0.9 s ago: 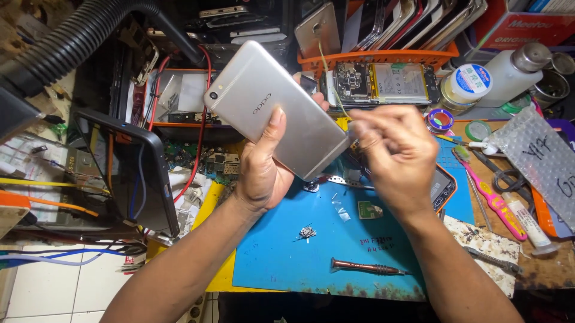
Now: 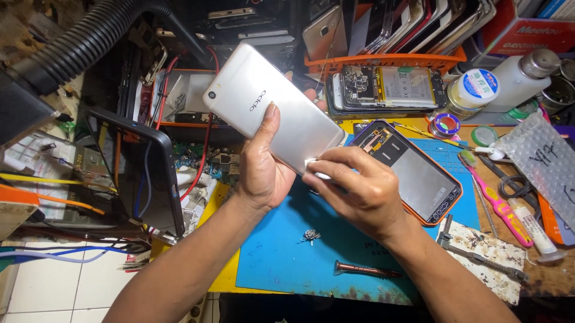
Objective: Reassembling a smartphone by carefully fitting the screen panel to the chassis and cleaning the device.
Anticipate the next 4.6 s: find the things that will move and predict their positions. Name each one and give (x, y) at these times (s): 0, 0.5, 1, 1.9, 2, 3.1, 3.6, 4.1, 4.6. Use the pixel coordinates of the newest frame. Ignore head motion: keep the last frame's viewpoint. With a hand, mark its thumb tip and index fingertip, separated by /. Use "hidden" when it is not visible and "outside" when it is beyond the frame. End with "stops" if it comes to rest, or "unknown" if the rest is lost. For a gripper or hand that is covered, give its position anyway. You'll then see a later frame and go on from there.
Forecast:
silver Oppo smartphone: (273, 109) (269, 109) (274, 112) (276, 115) (280, 116) (298, 134) (315, 155) (332, 179) (350, 175)
small white cleaning wipe: (311, 165) (306, 165) (308, 172) (333, 155) (332, 157) (331, 178) (342, 152) (374, 125) (376, 127)
left hand: (270, 107)/(284, 80) (267, 106)/(280, 78) (268, 107)/(291, 82) (274, 110)/(285, 95) (279, 114)/(289, 98) (312, 120)/(304, 115) (333, 146)/(332, 137) (353, 176)/(350, 173) (326, 156)/(381, 171)
right hand: (306, 178)/(310, 166) (314, 172)/(310, 166) (301, 181)/(345, 112) (337, 156)/(333, 156) (336, 157)/(335, 158) (331, 181)/(328, 150) (341, 157)/(342, 153) (375, 129)/(372, 135) (381, 122)/(377, 124)

